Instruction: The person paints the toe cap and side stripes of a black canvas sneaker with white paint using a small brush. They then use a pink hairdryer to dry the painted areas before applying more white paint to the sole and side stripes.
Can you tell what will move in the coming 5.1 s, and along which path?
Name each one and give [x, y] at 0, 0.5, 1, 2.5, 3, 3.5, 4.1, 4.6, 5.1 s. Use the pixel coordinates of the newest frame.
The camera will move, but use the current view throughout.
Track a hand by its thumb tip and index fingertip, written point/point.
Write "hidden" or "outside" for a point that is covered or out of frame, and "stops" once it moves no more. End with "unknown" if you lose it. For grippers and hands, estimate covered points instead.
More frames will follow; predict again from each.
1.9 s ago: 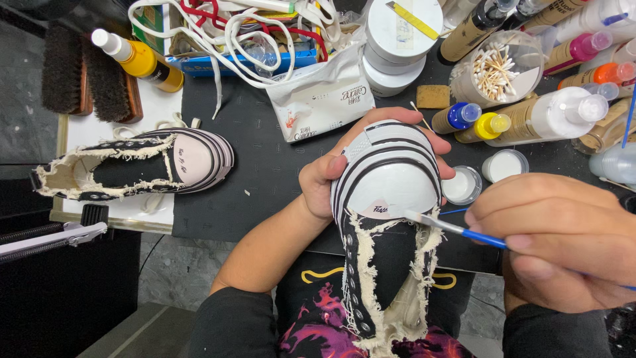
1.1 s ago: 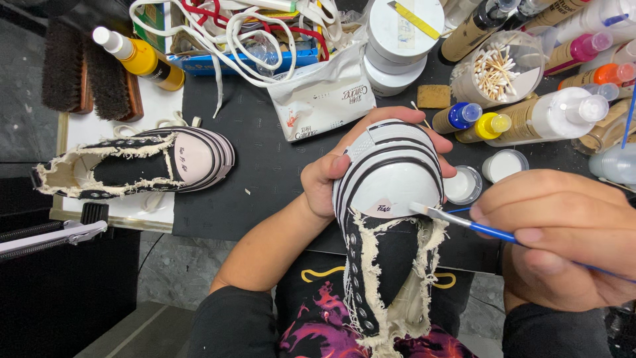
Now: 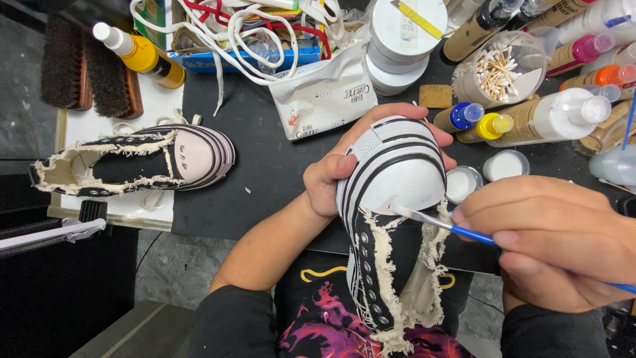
right hand: [491, 243]/[500, 229] [498, 253]/[513, 237] [481, 242]/[494, 228] [522, 221]/[525, 213] [498, 241]/[508, 222] [495, 238]/[509, 221] [528, 244]/[531, 229] [514, 248]/[524, 231] [502, 253]/[513, 240]

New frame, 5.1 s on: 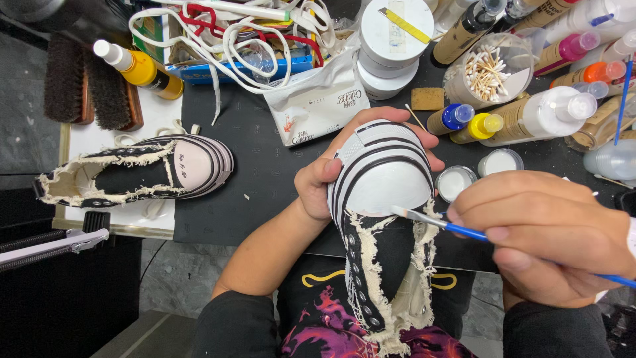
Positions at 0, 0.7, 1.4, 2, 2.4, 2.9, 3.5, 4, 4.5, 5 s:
left hand: [331, 163]/[404, 119] [337, 164]/[404, 117] [342, 161]/[406, 115] [342, 161]/[406, 116] [336, 160]/[404, 114] [332, 160]/[402, 114] [347, 164]/[408, 115] [352, 162]/[407, 113] stops
right hand: [493, 248]/[504, 235] [486, 229]/[498, 214] [487, 238]/[500, 222] [471, 244]/[485, 228] [485, 242]/[505, 232] [490, 242]/[504, 226] [460, 246]/[476, 227] [473, 240]/[491, 226] [454, 234]/[471, 215] [482, 241]/[498, 227]

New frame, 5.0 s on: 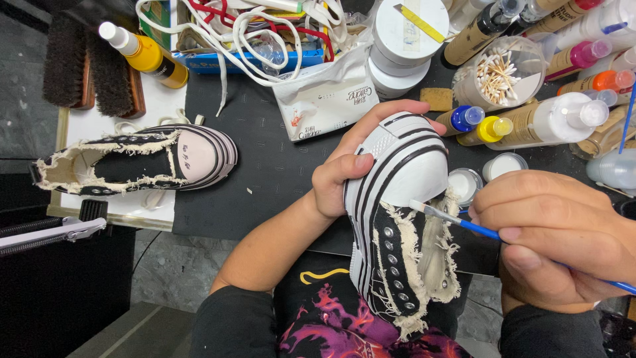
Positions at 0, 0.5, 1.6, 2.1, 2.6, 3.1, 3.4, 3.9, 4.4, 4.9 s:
left hand: [365, 160]/[420, 111] [360, 158]/[419, 111] [356, 161]/[418, 112] [349, 162]/[413, 112] [332, 159]/[403, 111] [328, 160]/[400, 111] [332, 166]/[398, 117] [338, 182]/[394, 112] [331, 180]/[380, 104] [334, 181]/[375, 99]
right hand: [494, 244]/[510, 231] [496, 248]/[511, 231] [534, 204]/[513, 211] [536, 195]/[520, 203] [558, 191]/[537, 201] [567, 185]/[538, 192] [514, 215]/[498, 204] [510, 220]/[499, 202] [445, 255]/[467, 235] [425, 271]/[455, 255]

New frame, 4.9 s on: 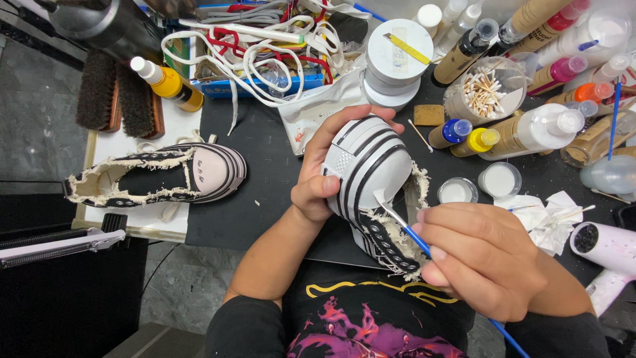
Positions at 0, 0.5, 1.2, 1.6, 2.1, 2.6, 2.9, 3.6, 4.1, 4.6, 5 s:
left hand: [332, 185]/[368, 112] [336, 183]/[369, 109] [344, 182]/[371, 108] [341, 183]/[371, 108] [341, 186]/[373, 112] [342, 188]/[375, 113] [340, 186]/[373, 111] [333, 177]/[369, 105] [331, 176]/[367, 103] [321, 175]/[356, 100] [322, 171]/[354, 97]
right hand: [418, 267]/[443, 249] [424, 275]/[444, 253] [422, 260]/[445, 242] [439, 244]/[461, 224] [433, 247]/[455, 232] [426, 251]/[453, 236] [427, 276]/[451, 251] [425, 251]/[445, 235] [428, 236]/[446, 228] [412, 234]/[438, 226] [440, 225]/[459, 219]

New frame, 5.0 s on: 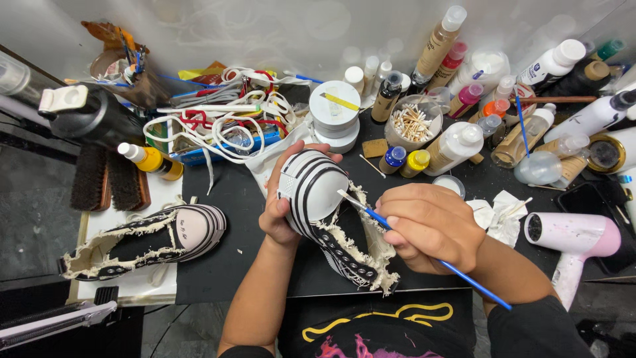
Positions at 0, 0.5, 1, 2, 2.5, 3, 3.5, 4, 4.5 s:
left hand: [285, 202]/[304, 139] [281, 217]/[309, 147] [320, 157]/[382, 100] [318, 167]/[377, 107] [318, 165]/[371, 105] [313, 170]/[366, 106] [314, 174]/[364, 109] [316, 180]/[368, 111] [314, 175]/[366, 108]
right hand: [381, 225]/[392, 216] [432, 206]/[424, 196] [546, 202]/[538, 184] [460, 261]/[483, 248] [447, 252]/[472, 242] [436, 258]/[464, 252] [448, 253]/[472, 249] [438, 257]/[462, 250] [467, 240]/[498, 241]

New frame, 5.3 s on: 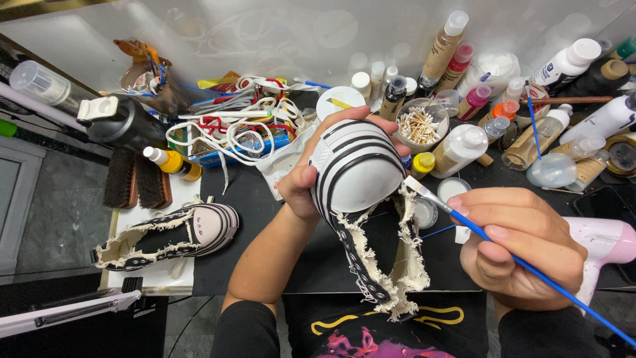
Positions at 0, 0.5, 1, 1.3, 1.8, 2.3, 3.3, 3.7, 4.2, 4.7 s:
left hand: [308, 169]/[363, 110] [304, 166]/[372, 117] [300, 168]/[371, 122] [298, 168]/[367, 122] [300, 170]/[369, 125] [298, 171]/[366, 124] [311, 174]/[376, 124] [315, 178]/[380, 129] [312, 179]/[378, 130] [302, 178]/[369, 126]
right hand: [485, 243]/[500, 222] [474, 233]/[479, 205] [492, 224]/[496, 207] [496, 216]/[496, 208] [485, 216]/[486, 205] [486, 213]/[488, 208] [479, 233]/[492, 214] [468, 228]/[480, 212] [477, 223]/[484, 214] [492, 218]/[503, 214]

